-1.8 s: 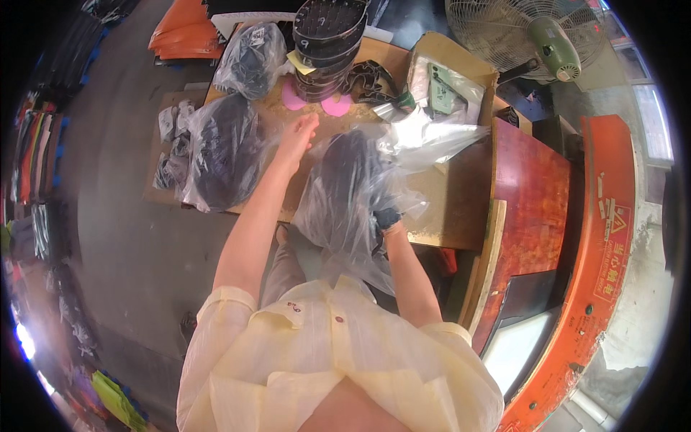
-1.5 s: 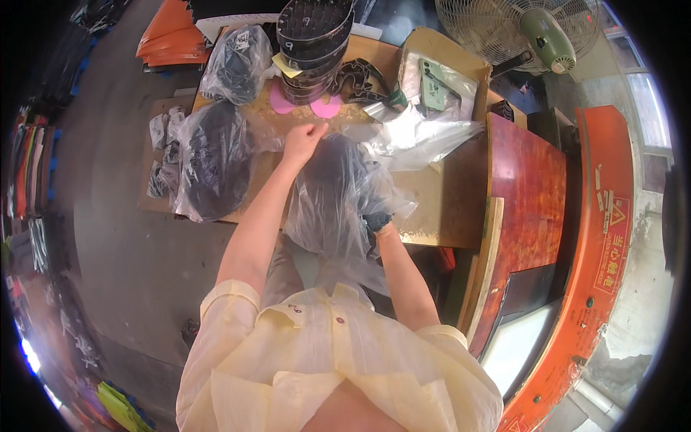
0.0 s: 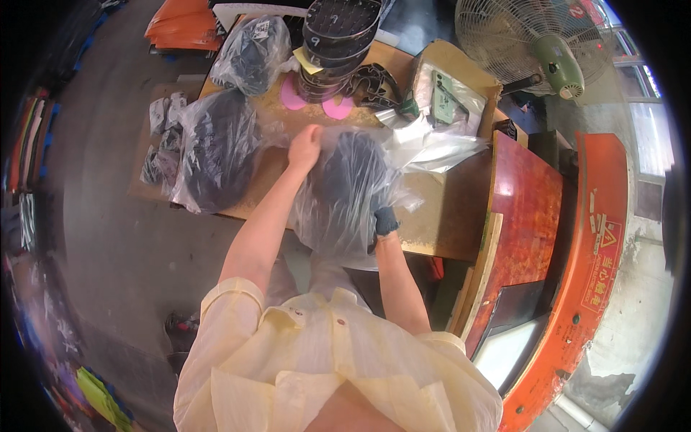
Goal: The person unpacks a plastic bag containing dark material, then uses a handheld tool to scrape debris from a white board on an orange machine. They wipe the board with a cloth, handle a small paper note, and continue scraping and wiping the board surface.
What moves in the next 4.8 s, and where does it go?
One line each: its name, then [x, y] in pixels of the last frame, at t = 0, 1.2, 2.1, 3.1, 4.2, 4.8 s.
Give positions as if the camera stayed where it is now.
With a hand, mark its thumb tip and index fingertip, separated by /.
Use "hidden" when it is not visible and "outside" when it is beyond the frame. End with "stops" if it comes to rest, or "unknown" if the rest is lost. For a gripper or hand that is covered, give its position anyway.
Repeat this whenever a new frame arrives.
clear plastic bag of dark pieces: [348, 181] [333, 167] [323, 172] [322, 176] [322, 169] [321, 174]
left hand: [322, 128]/[319, 124] [350, 249]/[358, 241] [298, 234]/[299, 229] [333, 225]/[324, 195] [324, 193]/[336, 202] [326, 190]/[323, 187]
right hand: [370, 193]/[362, 185] [412, 150]/[422, 140] [408, 194]/[410, 194] [325, 215]/[329, 203] [355, 177]/[350, 168] [334, 187]/[329, 175]

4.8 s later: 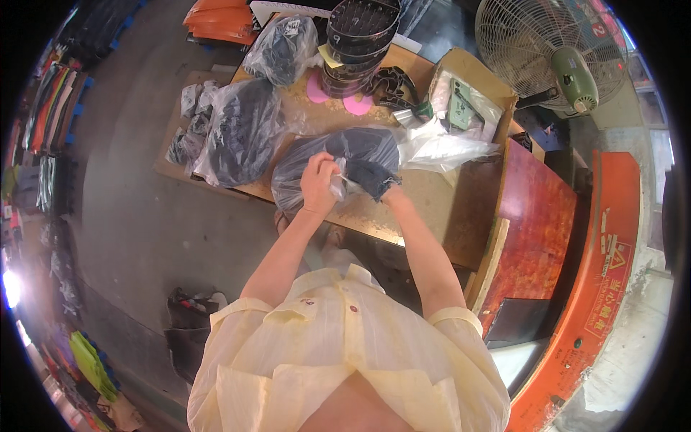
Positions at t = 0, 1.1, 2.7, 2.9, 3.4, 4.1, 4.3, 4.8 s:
clear plastic bag of dark pieces: [335, 162] [321, 162] [331, 163] [325, 165] [331, 164] [335, 165] [335, 165] [329, 169]
left hand: [338, 177]/[335, 173] [344, 179]/[349, 176] [347, 196]/[349, 195] [346, 187]/[349, 182] [336, 173]/[338, 164] [328, 196]/[324, 194] [323, 210]/[320, 208] [285, 213]/[279, 204]
right hand: [346, 175]/[343, 165] [362, 174]/[358, 159] [350, 202]/[352, 200] [363, 180]/[368, 171] [343, 172]/[340, 162] [336, 191]/[336, 184] [335, 194]/[336, 186] [344, 208]/[339, 193]

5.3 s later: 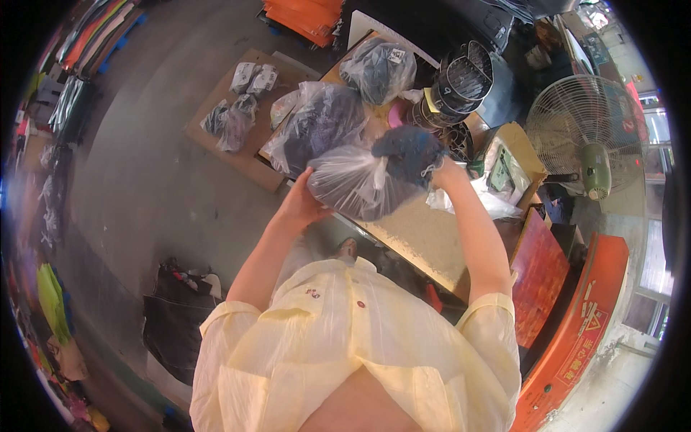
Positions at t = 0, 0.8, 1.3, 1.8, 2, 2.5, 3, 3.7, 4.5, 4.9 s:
clear plastic bag of dark pieces: [362, 181] [331, 104] [338, 110] [327, 109] [316, 134] [332, 140] [389, 193] hidden hidden hidden
left hand: [311, 166]/[332, 171] [340, 162]/[332, 127] [314, 95]/[311, 95] [296, 92]/[315, 92] [264, 135]/[278, 138] [305, 137]/[294, 120] [441, 260]/[450, 259] [441, 379]/[444, 377] [444, 371]/[447, 361] [438, 396]/[444, 390]
right hand: [417, 173]/[416, 163] [394, 305]/[393, 303] [364, 306]/[365, 303] [374, 309]/[374, 306] [368, 299]/[369, 295] [386, 281]/[387, 277] [403, 367]/[403, 363] [388, 430]/outside outside outside

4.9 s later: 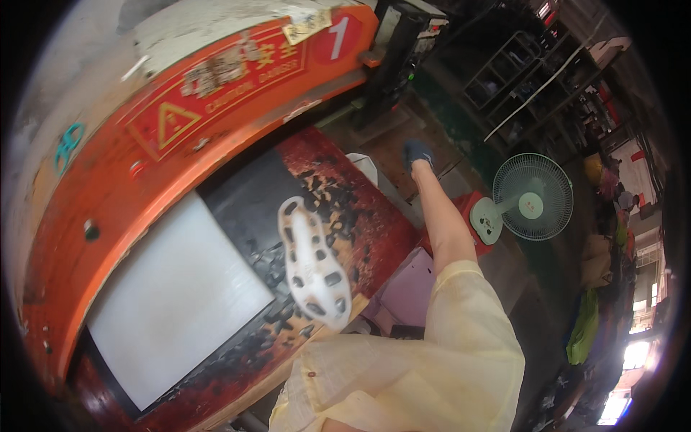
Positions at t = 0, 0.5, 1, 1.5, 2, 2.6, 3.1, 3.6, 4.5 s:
teal-handled scissors: [69, 147] [69, 147] [69, 147] [69, 147] [69, 118] [382, 269] [383, 270] [383, 243] [334, 284]
left hand: [197, 428]/[191, 429] [230, 412]/[225, 410] [238, 412]/[234, 410] [243, 385]/[237, 381] [248, 374]/[242, 373] [297, 344]/[263, 327] [345, 291]/[310, 264] [293, 292]/[300, 261] [289, 298]/[309, 281]
right hand: [405, 142]/[400, 146] [403, 94]/[402, 99] [414, 135]/[414, 139] [159, 96]/[156, 88] [62, 127]/[81, 89] [373, 268]/[373, 259] [383, 285]/[372, 266] [383, 259]/[370, 239] [329, 285]/[315, 275]

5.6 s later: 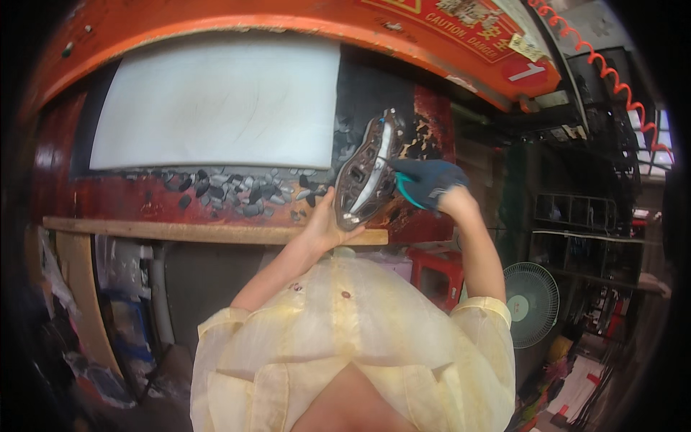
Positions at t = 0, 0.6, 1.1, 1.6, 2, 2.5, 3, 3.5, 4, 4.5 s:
teal-handled scissors: [402, 181] [370, 218] [373, 214] [397, 217] [391, 231] [387, 222] [415, 221] [400, 199] [434, 190] [404, 177]
left hand: [331, 186]/[355, 190] [309, 199]/[324, 201] [316, 201]/[333, 202] [312, 198]/[330, 199] [315, 199]/[329, 199] [320, 206]/[328, 201] [313, 196]/[325, 195] [319, 197]/[327, 190] [325, 192]/[326, 182] [320, 189]/[329, 190]
right hand: [402, 179]/[394, 167] [375, 215]/[368, 204] [374, 210]/[365, 199] [401, 210]/[389, 198] [400, 226]/[390, 216] [383, 219]/[378, 209] [421, 219]/[418, 206] [406, 196]/[404, 190] [434, 186]/[429, 178] [410, 171]/[408, 167]

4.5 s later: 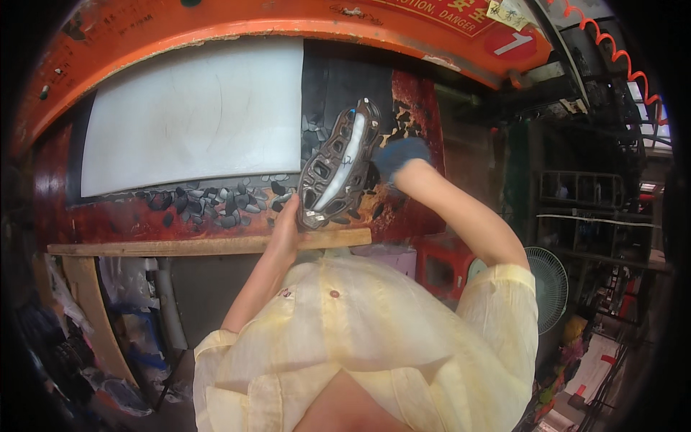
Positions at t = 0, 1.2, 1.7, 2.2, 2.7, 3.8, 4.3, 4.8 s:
teal-handled scissors: [385, 171] [386, 148] [387, 143] [369, 141] [383, 154] hidden [404, 138] [424, 142]
left hand: [296, 193]/[308, 191] [298, 197]/[315, 199] [297, 198]/[316, 200] [306, 198]/[321, 200] [306, 182]/[324, 185] [299, 186]/[320, 184] [312, 182]/[328, 185] [294, 181]/[313, 178]
right hand: [391, 164]/[390, 159] [387, 146]/[382, 136] [388, 141]/[384, 135] [375, 137]/[378, 133] [382, 147]/[381, 137] [368, 116]/[367, 110] [398, 138]/[395, 130] [423, 136]/[421, 123]

